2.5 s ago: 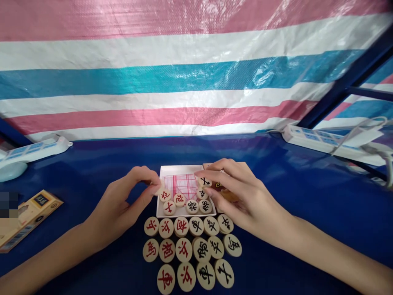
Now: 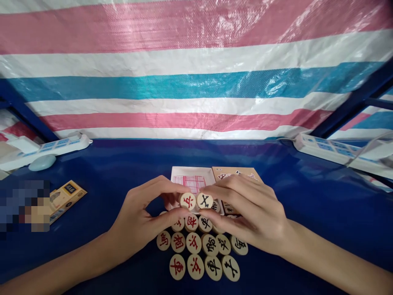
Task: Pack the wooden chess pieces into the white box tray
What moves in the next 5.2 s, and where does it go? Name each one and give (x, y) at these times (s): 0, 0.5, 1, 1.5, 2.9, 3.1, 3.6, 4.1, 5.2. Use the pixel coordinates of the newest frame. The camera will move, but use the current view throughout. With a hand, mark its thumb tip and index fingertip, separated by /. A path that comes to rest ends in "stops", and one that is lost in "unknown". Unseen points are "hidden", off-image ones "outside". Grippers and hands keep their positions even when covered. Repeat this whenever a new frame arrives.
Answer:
wooden chess piece with red 兵: (188, 202) (190, 204) (191, 206) (191, 206) (189, 221) (190, 230) (172, 247) (177, 241) (178, 243)
wooden chess piece with black 士: (204, 201) (206, 211) (207, 206) (207, 205) (214, 219) (219, 222) (237, 255) (224, 246) (226, 244)
left hand: (184, 210)/(190, 195) (181, 208)/(197, 192) (183, 212)/(198, 194) (185, 211)/(197, 196) (187, 229)/(190, 212) (186, 239)/(189, 220) (171, 263)/(173, 238) (164, 251)/(179, 240) (154, 233)/(173, 226)
right hand: (210, 212)/(205, 194) (211, 221)/(204, 201) (210, 217)/(207, 197) (212, 217)/(207, 198) (215, 232)/(213, 213) (220, 236)/(217, 215) (243, 264)/(234, 243) (241, 260)/(225, 249) (245, 276)/(226, 252)

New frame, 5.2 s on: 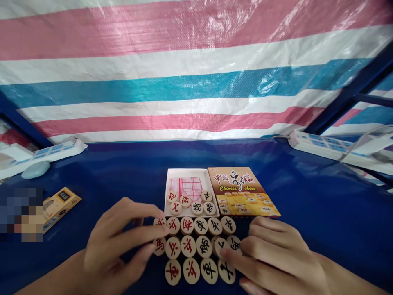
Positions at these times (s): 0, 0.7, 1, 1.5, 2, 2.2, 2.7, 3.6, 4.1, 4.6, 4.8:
wooden chess piece with red 炮: (172, 197) (172, 197) (172, 197) (172, 197) (172, 197) (172, 197) (175, 194) (179, 191) (178, 189) (173, 191) (167, 184)
wooden chess piece with black 將: (197, 208) (197, 208) (196, 200) (194, 199) (196, 198) (196, 195) (200, 196) (205, 193) (203, 191) (203, 190) (203, 187)
wooden chess piece with red 炮: (185, 200) (185, 200) (185, 200) (185, 195) (184, 192) (184, 192) (188, 203) stops
left hand: (149, 239)/(167, 231) (174, 210)/(187, 213) (173, 210)/(189, 210) (175, 209)/(193, 203) (173, 209)/(190, 204) (173, 210)/(191, 203) (172, 204)/(186, 203) (167, 197)/(179, 195) (170, 201)/(187, 197) (165, 194)/(174, 194) (163, 190)/(170, 181)
right hand: (241, 278)/(222, 256) (210, 210)/(216, 220) (209, 208)/(206, 211) (211, 212)/(197, 211) (211, 216)/(199, 216) (211, 211)/(199, 212) (212, 200)/(199, 200) (212, 196)/(201, 191) (209, 197)/(201, 195) (208, 197)/(199, 192) (210, 196)/(197, 184)

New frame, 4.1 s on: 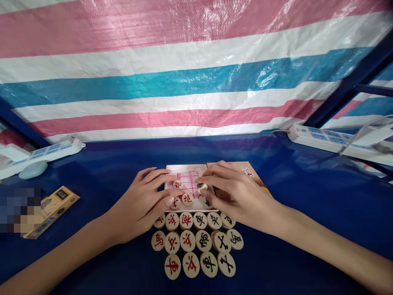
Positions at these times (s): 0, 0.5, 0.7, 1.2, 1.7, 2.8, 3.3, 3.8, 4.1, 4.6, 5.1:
wooden chess piece with red 炮: (177, 184) (171, 185) (165, 179) (164, 178) (156, 165) (173, 199) (171, 195) (170, 194) (162, 191) (164, 187) (170, 191)
wooden chess piece with black 將: (202, 186) (202, 185) (201, 182) (202, 187) (207, 177) (206, 192) (211, 194) (223, 192) (221, 194) (223, 191) (219, 196)
left hand: (169, 197)/(186, 192) (164, 190)/(172, 189) (162, 186)/(168, 177) (163, 183)/(167, 175) (154, 167)/(161, 166) (176, 208)/(174, 193) (172, 203)/(174, 188) (171, 204)/(173, 188) (167, 197)/(166, 184) (169, 193)/(166, 180) (175, 197)/(173, 184)
right hand: (208, 191)/(200, 190) (207, 191)/(198, 186) (209, 190)/(196, 179) (208, 191)/(200, 188) (216, 181)/(208, 175) (205, 201)/(202, 187) (209, 202)/(207, 189) (217, 201)/(216, 186) (218, 200)/(216, 189) (219, 199)/(217, 187) (216, 204)/(209, 186)

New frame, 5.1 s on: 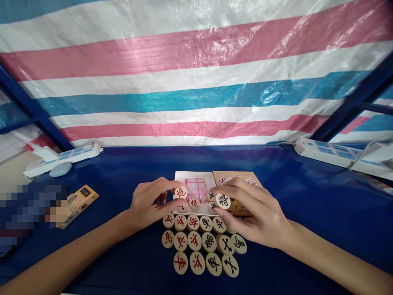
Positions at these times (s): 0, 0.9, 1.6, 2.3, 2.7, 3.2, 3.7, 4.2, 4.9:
wooden chess piece with red 炮: (181, 193) (186, 190) (194, 214) (185, 212) (188, 213) (189, 217) (154, 226) (161, 232) (165, 232)
wooden chess piece with black 將: (223, 201) (218, 205) (212, 216) (201, 211) (204, 212) (211, 217) (236, 224) (237, 236) (235, 237)
left hand: (184, 200)/(183, 188) (188, 202)/(189, 186) (191, 224)/(196, 206) (191, 222)/(194, 207) (192, 222)/(194, 205) (189, 230)/(193, 212) (158, 246)/(157, 234) (162, 252)/(165, 237) (161, 252)/(165, 244)
right hand: (221, 209)/(215, 192) (220, 214)/(215, 197) (214, 222)/(205, 205) (213, 224)/(204, 205) (214, 223)/(205, 206) (220, 231)/(214, 213) (252, 257)/(246, 233) (250, 264)/(245, 236) (249, 265)/(242, 234)

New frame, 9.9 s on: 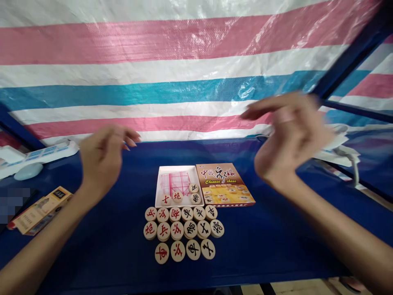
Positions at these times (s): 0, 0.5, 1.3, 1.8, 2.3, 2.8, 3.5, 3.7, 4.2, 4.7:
wooden chess piece with red 炮: (177, 196) (177, 196) (177, 196) (178, 196) (177, 192) (178, 186) (177, 183) (173, 180) (173, 181) (176, 208)
wooden chess piece with black 卒: (194, 188) (194, 188) (194, 188) (193, 185) (192, 185) (191, 185) (191, 181) (190, 177) (194, 189) (193, 203)
left hand: (106, 131)/(131, 137) (166, 186)/(171, 188) (170, 192)/(169, 200) (171, 192)/(176, 200) (173, 198)/(179, 205) (179, 192)/(177, 187) (179, 189)/(178, 182) (172, 185)/(175, 177) (169, 188)/(176, 177) (176, 218)/(175, 199)
right hand: (284, 149)/(233, 141) (195, 185)/(190, 185) (192, 187)/(190, 187) (193, 188)/(189, 188) (193, 188)/(188, 185) (191, 187)/(189, 185) (192, 185)/(185, 179) (191, 183)/(186, 173) (199, 197)/(187, 184) (195, 215)/(194, 207)

